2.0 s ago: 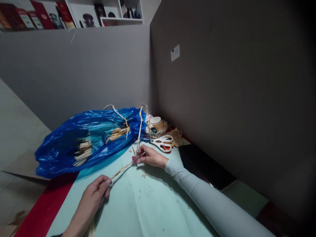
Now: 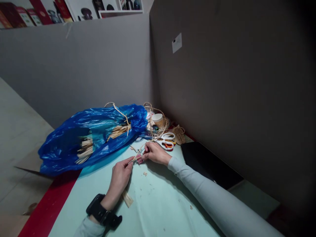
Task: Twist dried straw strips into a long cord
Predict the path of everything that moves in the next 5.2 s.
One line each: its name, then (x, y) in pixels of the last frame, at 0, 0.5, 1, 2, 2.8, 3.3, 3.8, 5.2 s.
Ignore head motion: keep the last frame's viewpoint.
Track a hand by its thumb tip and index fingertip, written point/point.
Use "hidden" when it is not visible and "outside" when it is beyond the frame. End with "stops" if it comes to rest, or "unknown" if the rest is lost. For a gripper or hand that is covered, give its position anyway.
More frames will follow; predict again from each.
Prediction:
twisted straw cord: (138, 155) (138, 158) (137, 161) (140, 168) (141, 166) (142, 167) stops
right hand: (144, 158)/(148, 152) (143, 159)/(146, 154) (139, 158)/(140, 164) (140, 174)/(143, 178) (147, 182)/(143, 182) (149, 182)/(146, 183) (144, 178)/(147, 184) (148, 186)/(147, 190)

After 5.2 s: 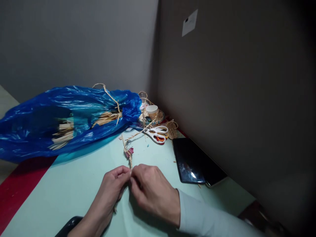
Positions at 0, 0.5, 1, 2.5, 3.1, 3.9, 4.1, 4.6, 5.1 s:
left hand: (135, 170)/(132, 178) (132, 172)/(131, 174) (130, 176)/(128, 181) (138, 173)/(135, 177) (135, 172)/(133, 178) (135, 179)/(135, 189) (139, 190)/(142, 191) (137, 169)/(136, 173) (141, 175)/(134, 183)
right hand: (135, 180)/(134, 183) (130, 174)/(131, 172) (132, 172)/(135, 184) (139, 174)/(137, 186) (134, 190)/(134, 191) (136, 173)/(138, 185) (136, 175)/(133, 184) (137, 174)/(138, 182) (143, 176)/(142, 178)

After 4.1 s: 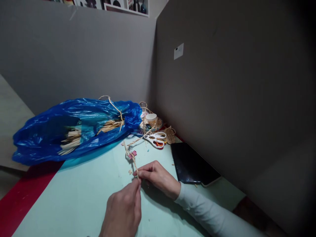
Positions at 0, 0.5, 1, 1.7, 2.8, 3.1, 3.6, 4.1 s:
left hand: (140, 189)/(143, 191) (138, 169)/(137, 174) (142, 175)/(136, 183) (140, 175)/(135, 182) (142, 185)/(139, 195) (141, 171)/(137, 173) (141, 176)/(138, 185) (139, 178)/(139, 182)
right hand: (137, 174)/(135, 183) (138, 173)/(139, 181) (144, 176)/(142, 179) (137, 176)/(138, 177) (136, 177)/(135, 185) (139, 175)/(134, 182) (145, 176)/(142, 180) (144, 180)/(144, 179)

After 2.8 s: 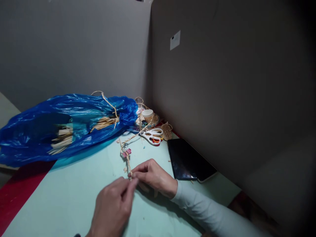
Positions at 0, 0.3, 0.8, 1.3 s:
left hand: (137, 183)/(134, 194) (136, 169)/(132, 171) (137, 174)/(133, 184) (134, 176)/(135, 180)
right hand: (131, 175)/(130, 184) (133, 173)/(129, 180) (140, 174)/(138, 178) (139, 178)/(139, 177)

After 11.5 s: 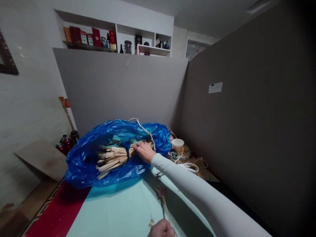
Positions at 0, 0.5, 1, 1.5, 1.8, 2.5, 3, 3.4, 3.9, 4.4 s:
wide dried husk strip: hidden hidden hidden hidden (131, 147) (133, 132) (147, 150) (172, 169) (192, 178) (186, 174)
right hand: (135, 151)/(136, 152) (137, 150)/(136, 150) (135, 151)/(135, 150) (133, 149)/(133, 149) (133, 149)/(133, 148) (143, 134)/(142, 135) (150, 151)/(152, 154) (179, 171)/(179, 175) (204, 171)/(186, 179) (193, 183)/(185, 179)

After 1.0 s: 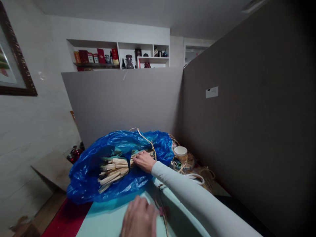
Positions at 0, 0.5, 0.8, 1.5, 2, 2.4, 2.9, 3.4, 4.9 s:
wide dried husk strip: hidden hidden (132, 158) (131, 144) (140, 165) (168, 184) (189, 195) (184, 190) (180, 187)
left hand: (151, 208)/(153, 216) (117, 170)/(125, 161) (117, 168)/(125, 159) (111, 174)/(118, 162) (141, 158)/(140, 154) (161, 179)/(158, 179) (178, 204)/(189, 200) (184, 196)/(178, 188) (178, 198)/(174, 205)
right hand: (136, 161)/(136, 161) (134, 160)/(134, 159) (135, 159)/(135, 158) (142, 145)/(140, 146) (142, 166)/(146, 168) (176, 186)/(178, 190) (200, 188)/(182, 196) (189, 202)/(183, 195) (181, 203)/(179, 197)

